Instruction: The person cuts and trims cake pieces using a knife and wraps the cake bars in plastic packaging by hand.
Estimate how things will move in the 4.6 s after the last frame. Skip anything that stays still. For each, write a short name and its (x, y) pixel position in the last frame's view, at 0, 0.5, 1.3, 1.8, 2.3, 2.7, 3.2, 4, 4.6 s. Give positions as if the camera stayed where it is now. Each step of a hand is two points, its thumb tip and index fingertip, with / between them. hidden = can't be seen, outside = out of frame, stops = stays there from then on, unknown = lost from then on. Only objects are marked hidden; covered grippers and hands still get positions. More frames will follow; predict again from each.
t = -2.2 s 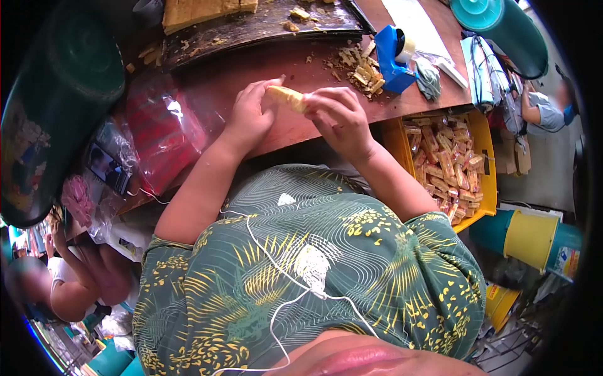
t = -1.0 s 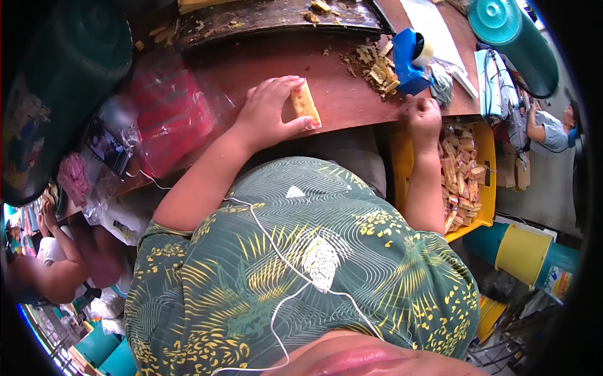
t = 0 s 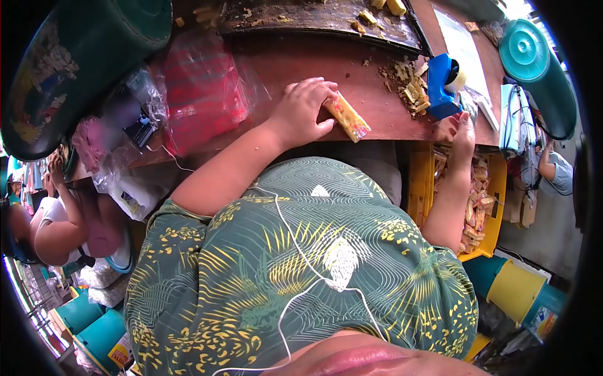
wrapped yellow cake bar: (346, 116) (351, 118) (353, 122) (471, 168) hidden hidden hidden hidden hidden
yellow cake bar: (379, 3) (379, 3) (379, 3) (379, 3) (379, 3) (379, 3) outside (384, 65) (336, 109)
left hand: (327, 118)/(331, 96) (336, 125)/(335, 103) (342, 136)/(340, 112) (286, 86)/(279, 75) (327, 109)/(324, 82) (302, 87)/(289, 68) (306, 84)/(293, 62) (307, 94)/(300, 67) (300, 90)/(296, 68)
right hand: (465, 111)/(460, 106) (453, 105)/(453, 113) (363, 127)/(377, 126) (481, 167)/(484, 162) (425, 82)/(428, 66) outside outside (383, 68)/(375, 59) (339, 124)/(331, 93)

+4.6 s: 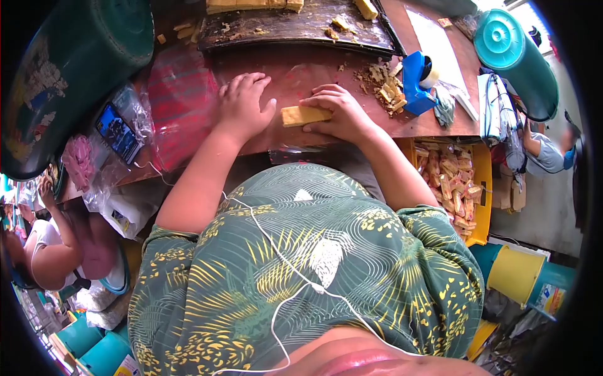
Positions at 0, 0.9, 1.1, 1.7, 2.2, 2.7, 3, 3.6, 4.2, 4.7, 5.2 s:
yellow cake bar: (306, 116) (316, 118) (315, 117) (307, 115) (307, 112) (306, 116) (307, 115) (327, 105) (319, 116) stops
clear plastic wrapper with red print: (307, 111) (318, 108) (318, 107) (309, 111) (307, 112) (307, 116) (308, 115) (325, 105) (318, 116) (314, 112) (316, 111)
left hand: (271, 101)/(266, 80) (304, 103)/(316, 84) (307, 111)/(321, 82) (279, 101)/(277, 93) (280, 107)/(277, 101) (272, 123)/(271, 113) (271, 118)/(273, 118) (305, 105)/(307, 84) (321, 139)/(320, 107) stops
right hand: (310, 131)/(301, 101) (333, 108)/(340, 102) (327, 109)/(330, 92) (336, 108)/(340, 104) (332, 111)/(336, 107) (339, 120)/(338, 117) (343, 116)/(338, 118) (339, 121)/(341, 101) (417, 93)/(417, 81) (432, 77)/(429, 81) (437, 63)/(430, 68)

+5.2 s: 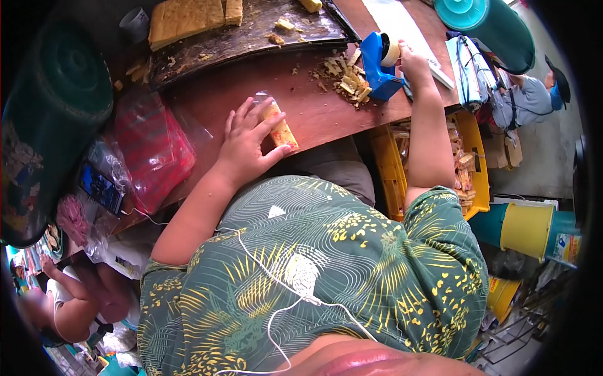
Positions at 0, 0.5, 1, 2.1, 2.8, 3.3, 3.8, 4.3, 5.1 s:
right hand: (398, 39)/(392, 46) (401, 55)/(399, 46) (396, 59)/(396, 57) (401, 96)/(409, 85) (402, 83)/(403, 83) (405, 106)/(404, 104) (402, 84)/(396, 94) (388, 100)/(396, 97) (390, 95)/(391, 100)

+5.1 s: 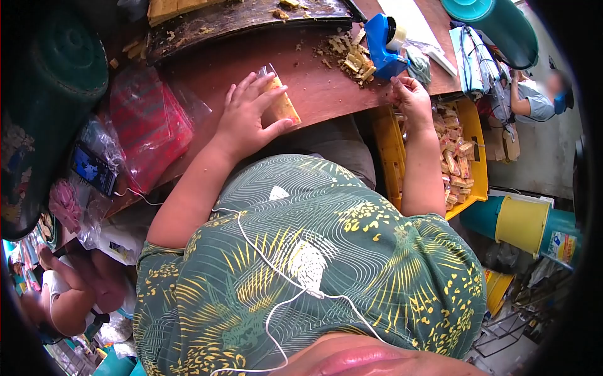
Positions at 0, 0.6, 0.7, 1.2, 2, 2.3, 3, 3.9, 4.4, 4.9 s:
yellow cake bar: (283, 102) (282, 102) (281, 102) (280, 101) (281, 103) (282, 101) (256, 88) (257, 108) (260, 109) (264, 109)
clear plastic wrapper with red print: (281, 98) (280, 98) (279, 99) (277, 97) (280, 99) (281, 98) (255, 80) (265, 106) (269, 108) (270, 109)
left hand: (288, 124)/(281, 88) (287, 123)/(282, 89) (286, 121)/(280, 86) (280, 118)/(276, 83) (271, 116)/(273, 80) (271, 117)/(272, 78) (261, 101)/(247, 71) (257, 119)/(255, 100) (261, 122)/(267, 107) (259, 122)/(268, 107)
right hand: (394, 76)/(395, 81) (397, 86)/(405, 93) (391, 88)/(397, 94) (290, 129)/(288, 120) (284, 96)/(293, 88) (294, 120)/(283, 99) (264, 125)/(268, 104) (285, 105)/(278, 91) (287, 102)/(290, 97) (290, 111)/(285, 109)

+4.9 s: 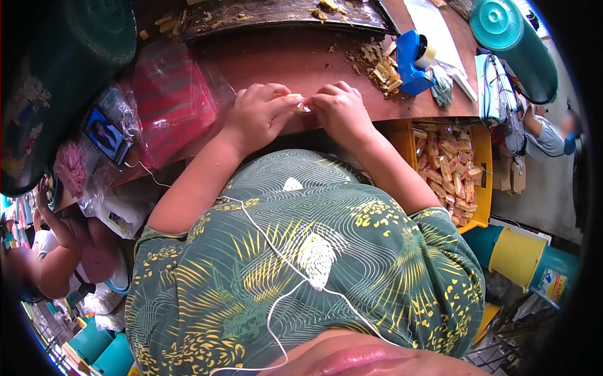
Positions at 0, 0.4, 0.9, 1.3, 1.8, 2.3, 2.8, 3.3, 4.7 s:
yellow cake bar: (292, 102) (293, 102) (289, 86) (312, 87) (298, 96) (307, 87) (328, 102) hidden hidden
yellow cake bar: hidden hidden hidden hidden hidden hidden outside outside (304, 40)
clear plastic wrapper with red print: (298, 103) (296, 103) (289, 86) (312, 87) (298, 96) (307, 87) (328, 102) hidden hidden
left hand: (286, 115)/(297, 101) (286, 116)/(293, 90) (290, 97)/(286, 72) (307, 58)/(320, 58) (301, 76)/(308, 68) (318, 99)/(319, 72) (332, 109)/(339, 86) (180, 84)/(169, 78) (291, 26)/(312, 27)
right hand: (316, 109)/(311, 106) (310, 114)/(309, 108) (305, 110)/(303, 88) (345, 98)/(358, 62) (422, 68)/(420, 75) (343, 95)/(340, 104) (309, 131)/(318, 102) (486, 100)/(499, 94) (331, 50)/(329, 54)

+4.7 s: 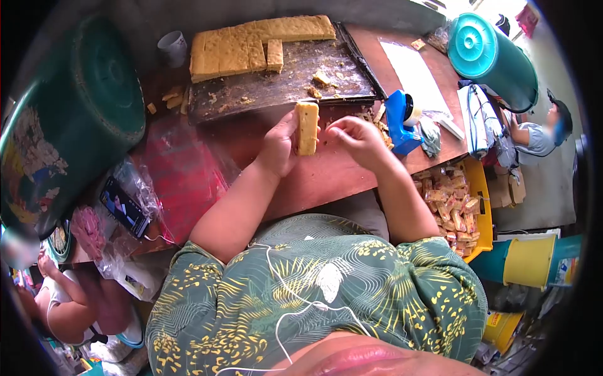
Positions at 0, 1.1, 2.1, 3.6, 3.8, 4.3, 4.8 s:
yellow cake bar: (307, 128) (310, 127) (304, 136) (311, 143) (311, 142) (312, 143) (314, 147)
black-handled knife: (375, 85) (365, 105) (345, 151) (347, 145) (345, 145) (351, 140) (370, 127)
left hand: (293, 110)/(311, 108) (293, 116)/(306, 106) (291, 119)/(314, 115) (300, 125)/(320, 124) (300, 126)/(319, 124) (301, 124)/(319, 122) (306, 125)/(320, 119)
right hand: (330, 131)/(329, 133) (376, 121)/(371, 116) (360, 172)/(360, 156) (359, 169)/(360, 154) (357, 169)/(357, 153) (361, 167)/(362, 153) (379, 144)/(378, 127)

